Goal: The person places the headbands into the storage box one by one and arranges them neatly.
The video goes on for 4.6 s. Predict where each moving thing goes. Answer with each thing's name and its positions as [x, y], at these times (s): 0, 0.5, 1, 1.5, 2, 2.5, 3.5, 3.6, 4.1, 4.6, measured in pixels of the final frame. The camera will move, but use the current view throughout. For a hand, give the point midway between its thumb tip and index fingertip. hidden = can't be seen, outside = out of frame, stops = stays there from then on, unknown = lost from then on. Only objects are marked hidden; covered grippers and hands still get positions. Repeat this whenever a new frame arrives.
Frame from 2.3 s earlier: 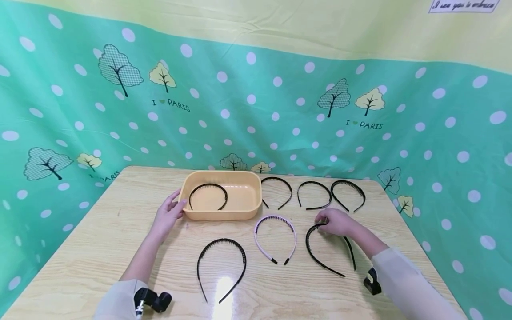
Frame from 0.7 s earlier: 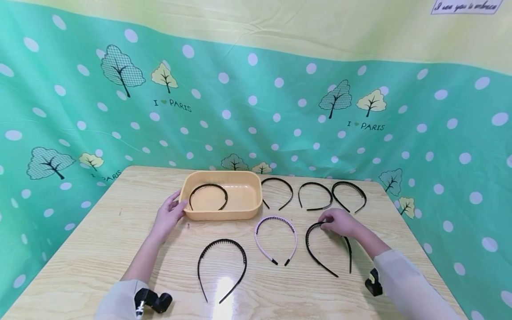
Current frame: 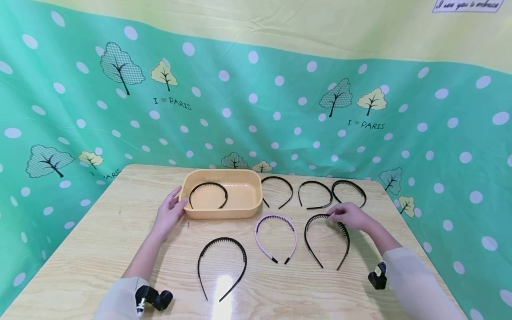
black toothed headband: [327, 239] [324, 232] [323, 225] [322, 219] [321, 214] [319, 211] [313, 206] [312, 206] [307, 204] [301, 202]
right hand: [326, 218] [328, 211] [331, 205] [332, 200] [331, 197] [329, 194] [324, 190] [323, 190] [319, 188] [313, 185]

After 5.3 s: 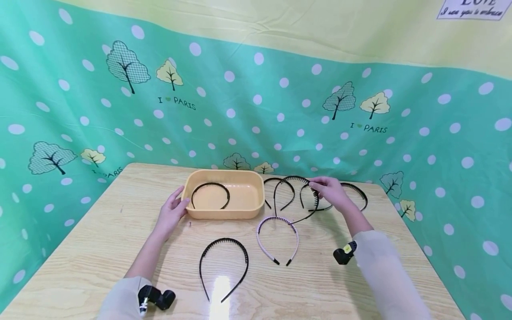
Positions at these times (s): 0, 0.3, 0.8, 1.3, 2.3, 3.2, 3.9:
black toothed headband: [296, 198] [293, 196] [291, 194] [288, 192] [280, 186] [274, 183] [267, 181]
right hand: [308, 182] [305, 180] [303, 179] [299, 177] [292, 172] [286, 168] [280, 165]

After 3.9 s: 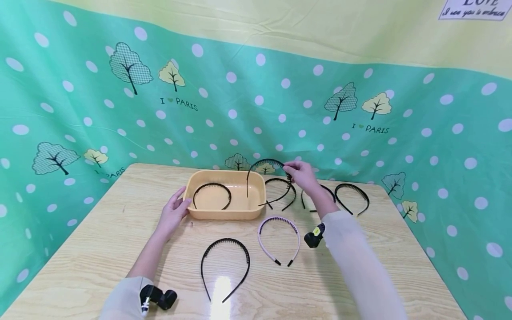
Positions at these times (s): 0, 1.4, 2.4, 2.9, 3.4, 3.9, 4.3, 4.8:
black toothed headband: [269, 181] [249, 180] [234, 183] [228, 185] [222, 187] [218, 189] stops
right hand: [281, 166] [263, 167] [247, 170] [240, 172] [232, 174] [227, 176] [225, 178] [223, 179]

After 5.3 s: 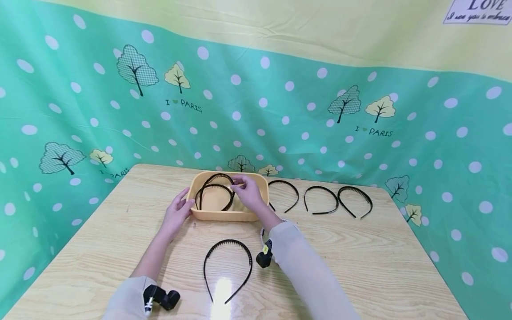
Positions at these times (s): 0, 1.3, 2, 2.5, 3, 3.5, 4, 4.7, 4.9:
right hand: [227, 183] [229, 187] [229, 188] [229, 189] [229, 189] [233, 187] [240, 184] [251, 178] [254, 176]

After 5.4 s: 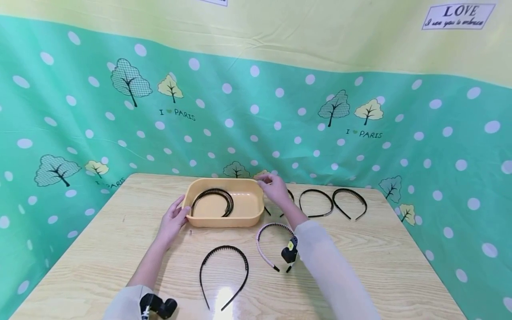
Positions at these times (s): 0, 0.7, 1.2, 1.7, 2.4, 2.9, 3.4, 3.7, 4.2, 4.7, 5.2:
right hand: [255, 180] [274, 182] [289, 184] [305, 187] [328, 195] [341, 204] [342, 209] stops

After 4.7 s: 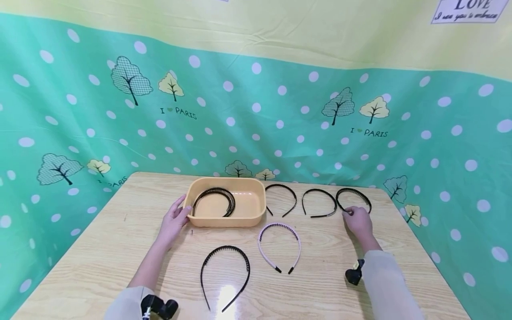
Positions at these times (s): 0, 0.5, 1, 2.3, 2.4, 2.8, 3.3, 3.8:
black headband: [354, 201] [353, 201] [354, 199] [342, 189] [341, 188] [334, 187] [325, 183] [310, 178]
right hand: [344, 213] [346, 213] [350, 208] [339, 200] [337, 199] [329, 198] [322, 194] [307, 191]

